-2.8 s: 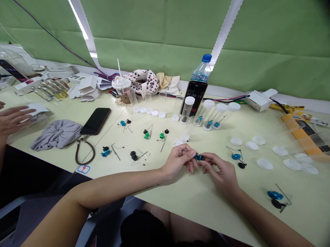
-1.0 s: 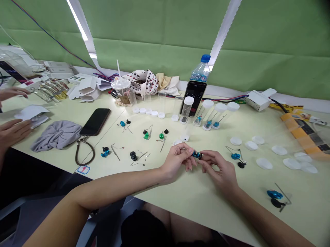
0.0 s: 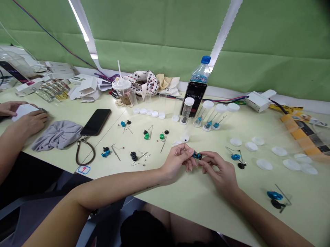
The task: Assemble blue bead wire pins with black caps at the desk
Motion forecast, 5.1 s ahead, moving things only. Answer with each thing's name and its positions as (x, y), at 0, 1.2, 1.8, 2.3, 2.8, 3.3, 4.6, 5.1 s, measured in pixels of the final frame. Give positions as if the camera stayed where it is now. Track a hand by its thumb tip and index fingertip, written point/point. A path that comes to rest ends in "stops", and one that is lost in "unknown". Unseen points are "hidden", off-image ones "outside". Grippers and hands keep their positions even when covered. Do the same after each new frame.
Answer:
blue bead wire pin with black cap: (197, 156) (198, 158) (197, 156) (198, 158) (199, 158) (199, 157) (195, 152) (201, 163)
left hand: (194, 148)/(192, 155) (195, 150)/(194, 157) (194, 149)/(193, 156) (196, 151)/(194, 157) (196, 151)/(194, 158) (196, 151)/(196, 156) (196, 150)/(198, 152) (203, 158)/(205, 164)
right hand: (202, 161)/(200, 156) (202, 162)/(199, 158) (201, 162)/(201, 155) (201, 162)/(200, 158) (202, 163)/(200, 161) (201, 163)/(201, 158) (206, 159)/(200, 162) (221, 150)/(210, 149)

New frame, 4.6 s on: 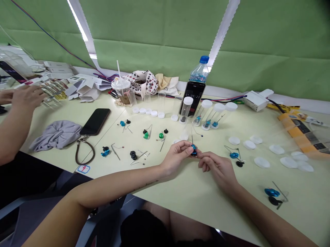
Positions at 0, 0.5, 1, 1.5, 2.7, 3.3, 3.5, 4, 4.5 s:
blue bead wire pin with black cap: (194, 150) (200, 161) (199, 161) (207, 122) (192, 139) (194, 139) (192, 141) (192, 142) hidden
clear plastic tube: (184, 129) (184, 129) (184, 129) (184, 129) (190, 135) (192, 136) (191, 136) (191, 138) (193, 143)
left hand: (195, 148)/(197, 150) (201, 156)/(203, 162) (201, 155)/(202, 162) (185, 137)/(178, 126) (194, 145)/(197, 133) (194, 145)/(198, 132) (194, 145)/(199, 133) (194, 146)/(199, 132) (195, 151)/(204, 142)
right hand: (205, 158)/(199, 160) (220, 148)/(209, 147) (215, 157)/(212, 158) (233, 115)/(231, 116) (207, 126)/(196, 129) (217, 130)/(202, 133) (208, 132)/(199, 134) (204, 130)/(204, 134) (204, 143)/(206, 152)

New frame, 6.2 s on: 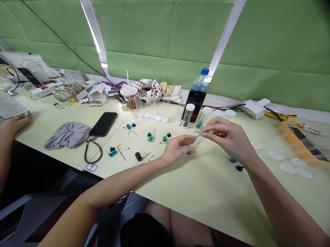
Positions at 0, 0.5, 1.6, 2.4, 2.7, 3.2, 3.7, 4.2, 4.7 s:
blue bead wire pin with black cap: (189, 153) (186, 145) hidden (184, 152) (181, 151) (182, 153) (184, 155) hidden hidden
clear plastic tube: (192, 144) (188, 135) (194, 141) (186, 146) (183, 146) (184, 148) (185, 150) (188, 150) (187, 150)
white tube lid: hidden (179, 150) (202, 133) (188, 137) (186, 137) hidden hidden hidden hidden
left hand: (198, 152)/(197, 138) (192, 141)/(188, 127) (196, 148)/(193, 140) (185, 139)/(195, 139) (184, 136)/(192, 141) (188, 137)/(189, 149) (189, 139)/(192, 152) (193, 141)/(193, 153) (192, 142)/(193, 151)
right hand: (204, 133)/(202, 134) (201, 137)/(203, 145) (206, 136)/(197, 129) (188, 143)/(185, 130) (187, 144)/(183, 130) (188, 144)/(182, 133) (188, 144)/(184, 134) (184, 148)/(187, 138) (183, 145)/(184, 138)

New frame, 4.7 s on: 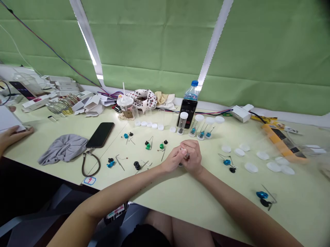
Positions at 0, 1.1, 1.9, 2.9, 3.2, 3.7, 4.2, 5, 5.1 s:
clear plastic tube: (184, 157) (223, 129) stops
clear plastic tube: (229, 142) (229, 142) (201, 154) (179, 145) stops
white tube lid: (240, 152) (240, 152) (240, 152) (240, 152) (240, 152) (190, 167) hidden hidden hidden
blue bead: (227, 162) (227, 162) (227, 162) (227, 162) (227, 162) (214, 163) (201, 165) stops
bent wire pin: (223, 156) (223, 156) (223, 156) (223, 156) (223, 156) (223, 156) (223, 156) (213, 155) (212, 155)
left hand: (187, 149)/(189, 157) (194, 157)/(194, 155) (200, 167)/(199, 155) (185, 151)/(181, 142) (187, 162)/(184, 151) (195, 171)/(202, 164) (193, 168)/(196, 165) (200, 167)/(202, 163) (200, 168)/(202, 164)
right hand: (180, 152)/(181, 146) (235, 126)/(239, 114) (204, 156)/(201, 147) (202, 165)/(200, 153) (225, 162)/(222, 152) (200, 169)/(192, 159) (211, 164)/(203, 157) (200, 156)/(199, 160) (201, 155)/(201, 159)

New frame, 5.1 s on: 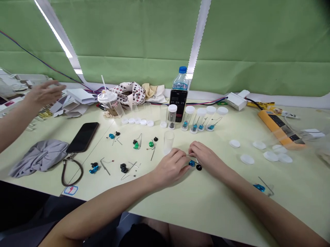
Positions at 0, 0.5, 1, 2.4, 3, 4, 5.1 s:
blue bead: (192, 163) (191, 164) (191, 164) (189, 162) (189, 161) (188, 162) (184, 162)
bent wire pin: (203, 154) (197, 153) (197, 158) (195, 161) (195, 165) (193, 159) (186, 154)
left hand: (189, 168)/(192, 163) (192, 168)/(191, 164) (193, 168)/(192, 163) (192, 164)/(191, 164) (192, 164)/(190, 164) (193, 166)/(191, 164) (185, 164)/(185, 165)
right hand: (192, 152)/(192, 157) (207, 150)/(205, 154) (205, 155)/(203, 159) (204, 159)/(203, 165) (203, 163)/(201, 168) (202, 158)/(191, 152) (192, 169)/(190, 170)

